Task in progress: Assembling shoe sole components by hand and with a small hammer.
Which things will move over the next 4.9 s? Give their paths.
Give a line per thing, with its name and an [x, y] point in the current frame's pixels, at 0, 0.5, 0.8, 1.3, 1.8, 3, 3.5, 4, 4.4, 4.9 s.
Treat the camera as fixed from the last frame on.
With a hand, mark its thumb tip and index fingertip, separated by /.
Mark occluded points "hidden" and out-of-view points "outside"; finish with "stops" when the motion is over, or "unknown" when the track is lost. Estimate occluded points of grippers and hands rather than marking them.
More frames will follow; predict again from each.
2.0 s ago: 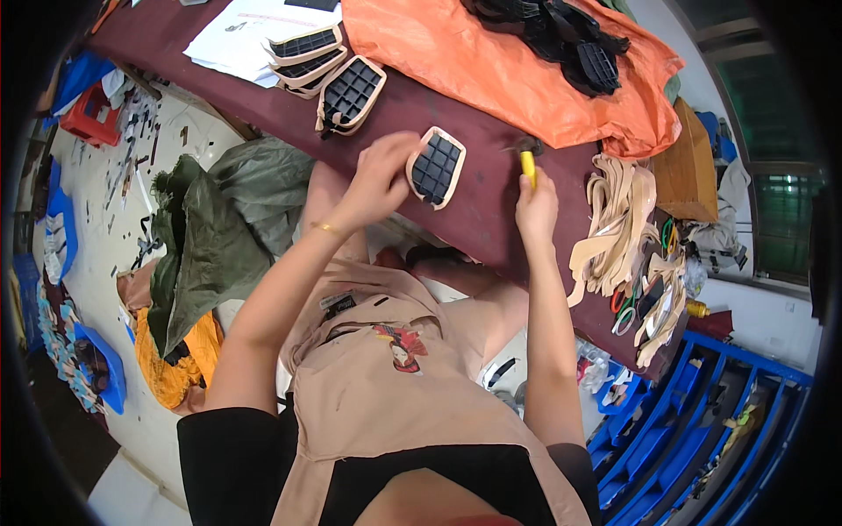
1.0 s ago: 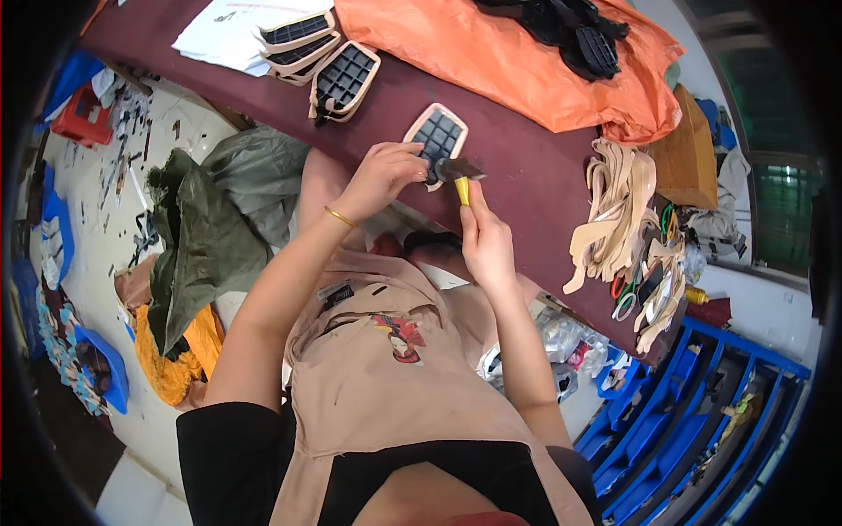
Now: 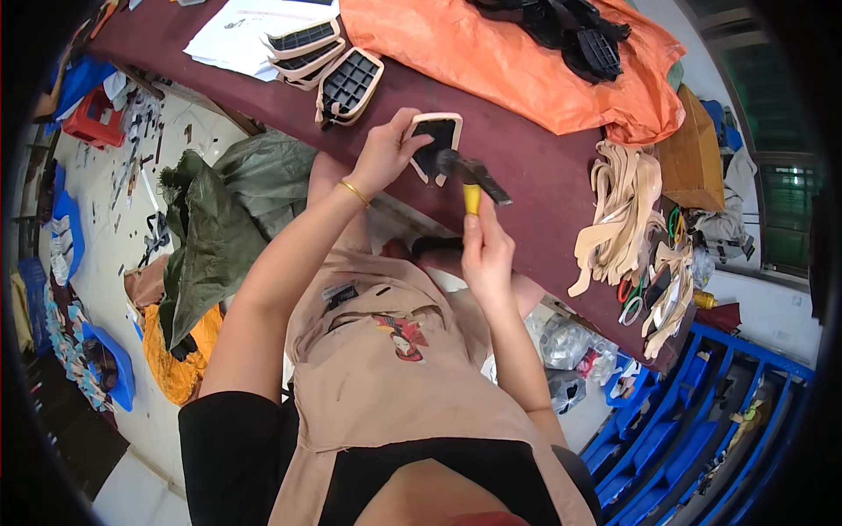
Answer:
yellow-handled hammer: [471, 197] [471, 185] [543, 167] [481, 140] [531, 162] [545, 183] stops
black sole with beige trim: [434, 145] [431, 124] [438, 146] [438, 143] [411, 104] [317, 54] [317, 44] stops
beige trim strip: hidden hidden hidden hidden hidden hidden hidden hidden [626, 219] [511, 202]
left hand: [426, 135]/[418, 118] [427, 116]/[420, 97] [430, 134]/[418, 100] [429, 175]/[429, 169] [398, 136]/[401, 128] [305, 94]/[304, 73] [384, 158]/[384, 132] [385, 155]/[386, 133] [540, 238]/[535, 233] [540, 174]/[552, 157]
right hand: [470, 216]/[478, 191] [476, 201]/[482, 171] [536, 186]/[554, 152] [480, 156]/[490, 133] [530, 174]/[542, 152] [506, 208]/[514, 192] [585, 205]/[592, 200] [638, 209]/[648, 208] [624, 208]/[632, 203] [530, 218]/[548, 204]

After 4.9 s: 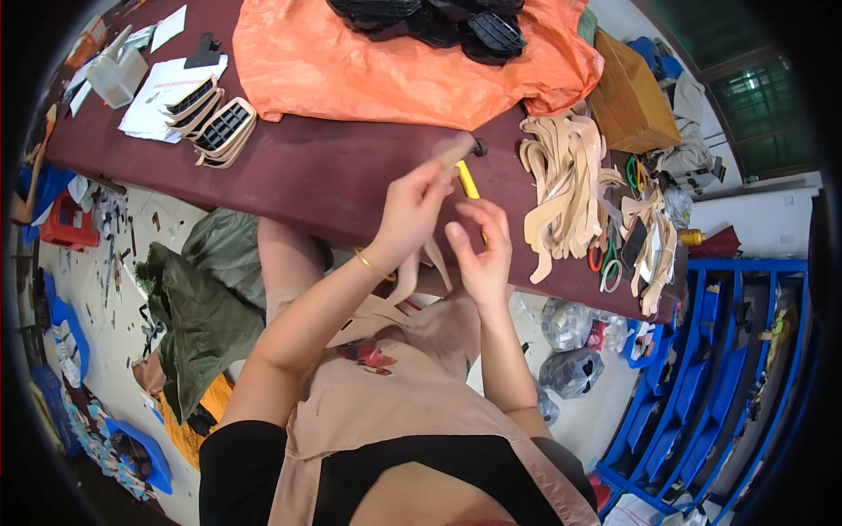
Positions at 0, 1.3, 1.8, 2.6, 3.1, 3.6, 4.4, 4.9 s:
black gridded sole piece: hidden hidden hidden [333, 178] [335, 181] [369, 255] [375, 282] [363, 280]
beige trim strip: [428, 217] [487, 195] [483, 226] [393, 261] [431, 245] [425, 275] [405, 263] [419, 258]
smooth black sole piece: hidden hidden [337, 4] [318, 92] [259, 44] stops
left hand: [448, 180]/[457, 158] [393, 13]/[387, 6] [326, 59]/[318, 71] [343, 118]/[333, 65] [358, 180]/[353, 147] [386, 211]/[382, 198] [381, 251]/[372, 244] [400, 253]/[399, 229]
right hand: [450, 226]/[466, 206] [540, 179]/[524, 179] [540, 193]/[524, 191] [399, 232]/[393, 230] [443, 216]/[435, 210] [428, 202]/[413, 205] [407, 251]/[404, 246] [418, 259]/[413, 238]

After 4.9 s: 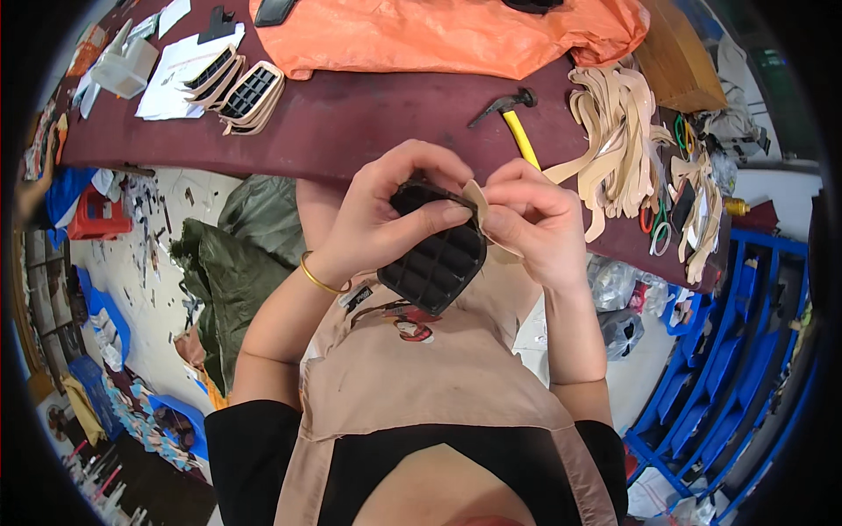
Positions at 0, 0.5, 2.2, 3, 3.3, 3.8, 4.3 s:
black gridded sole piece: [432, 250] [414, 253] [403, 224] [427, 255] [390, 171] [380, 241] [366, 229]
beige trim strip: [482, 217] [475, 208] [466, 236] [487, 248] [446, 149] [437, 201] [437, 187]
left hand: [460, 211]/[459, 185] [463, 214]/[464, 190] [436, 166]/[430, 164] [458, 176]/[463, 177] [351, 121]/[356, 102] [421, 231]/[401, 205] [399, 219]/[378, 206]
right hand: [480, 218]/[474, 194] [474, 214]/[472, 207] [463, 193]/[478, 210] [464, 167]/[469, 181] [436, 199]/[443, 188] [451, 219]/[462, 202] [505, 179]/[518, 205]

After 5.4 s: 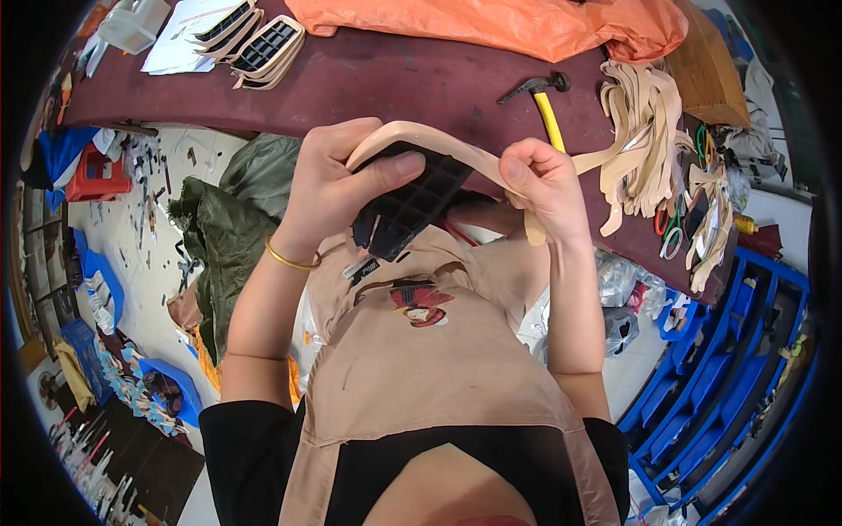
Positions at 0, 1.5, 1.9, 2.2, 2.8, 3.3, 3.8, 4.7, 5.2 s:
black gridded sole piece: [405, 195] [398, 123] [415, 111] [443, 135] [440, 155] [462, 174] [429, 120] [465, 182] [457, 207]
beige trim strip: [434, 138] [379, 48] [385, 55] [435, 120] [432, 89] [468, 105] [414, 66] [473, 113] [478, 142]
left hand: [417, 164]/[411, 158] [368, 75]/[384, 71] [388, 83]/[362, 69] [426, 117]/[412, 110] [434, 111]/[441, 111] [468, 133]/[470, 133] [418, 90]/[409, 80] [458, 121]/[470, 145] [457, 134]/[465, 169]
right hand: [505, 159]/[503, 164] [486, 154]/[476, 179] [483, 158]/[473, 187] [468, 160]/[458, 174] [488, 164]/[491, 194] [510, 112]/[474, 159] [489, 168]/[449, 209] [501, 119]/[476, 129] [466, 144]/[453, 129]

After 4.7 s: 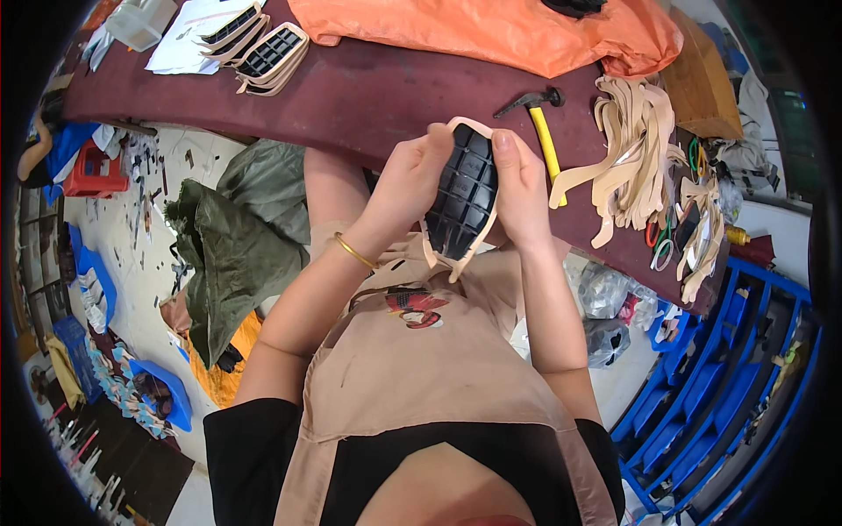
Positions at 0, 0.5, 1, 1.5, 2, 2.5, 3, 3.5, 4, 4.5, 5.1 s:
yellow-handled hammer: [543, 137] [543, 137] [546, 124] [527, 146] [510, 111] [517, 132] [538, 118] [526, 126] stops
black gridded sole piece: [462, 192] [453, 217] [441, 104] [425, 124] [429, 122] [426, 125] [430, 120] [429, 169] [450, 217] [462, 214] [456, 219]
beige trim strip: [471, 125] [475, 154] [462, 103] [462, 119] [465, 119] [461, 119] [469, 115] [445, 170] [452, 271] [463, 275] [460, 272]
left hand: [456, 133]/[467, 156] [455, 145]/[462, 180] [450, 118]/[437, 86] [424, 149]/[404, 105] [427, 149]/[407, 105] [425, 153]/[402, 106] [411, 143]/[398, 100] [400, 144]/[408, 127] [438, 156]/[440, 148] [428, 129]/[435, 126] [447, 163]/[445, 163]
right hand: [498, 132]/[474, 141] [463, 156]/[451, 140] [543, 138]/[558, 132] [529, 154]/[511, 150] [513, 114]/[495, 124] [508, 139]/[494, 150] [535, 132]/[535, 133] [493, 133]/[500, 98] [459, 159]/[451, 157] [478, 163]/[467, 169] [460, 166]/[460, 174]

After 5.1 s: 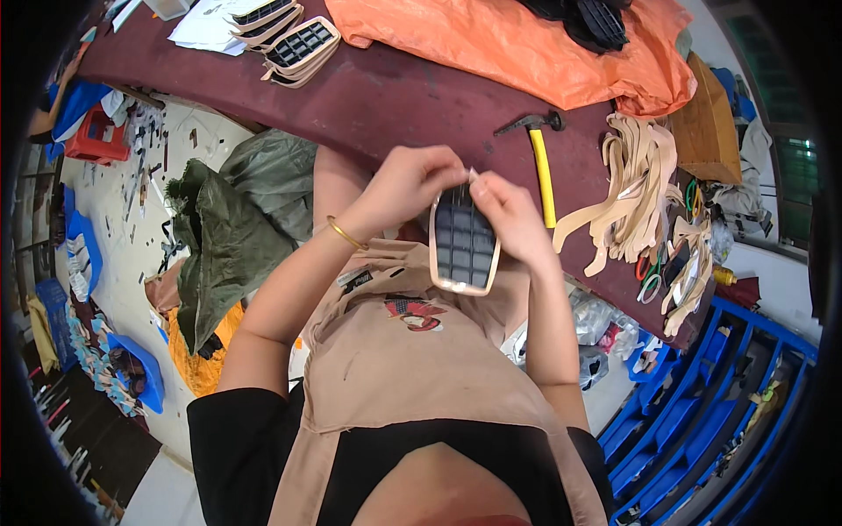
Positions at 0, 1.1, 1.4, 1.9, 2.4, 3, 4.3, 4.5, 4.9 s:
yellow-handled hammer: [541, 158] [499, 122] [516, 95] [455, 98] [550, 146] stops
black gridded sole piece: [463, 237] [437, 127] [442, 126] [429, 128] [423, 126] [469, 192] [460, 161] [459, 153] [435, 130]
beige trim strip: [460, 288] [472, 125] [476, 123] [452, 144] [436, 99] [479, 147] [468, 136] [464, 125] [452, 134]
left hand: [462, 181]/[460, 181] [405, 137]/[402, 142] [413, 138]/[414, 131] [405, 150]/[402, 142] [385, 113]/[389, 133] [448, 143]/[468, 160] [444, 187]/[450, 192] [443, 184]/[452, 184] [421, 138]/[429, 141]
right hand: [474, 186]/[471, 194] [495, 132]/[497, 116] [515, 100]/[521, 83] [457, 106]/[457, 88] [502, 125]/[515, 106] [511, 149]/[491, 159] [463, 198]/[451, 215] [457, 188]/[449, 207] [468, 211]/[459, 243]

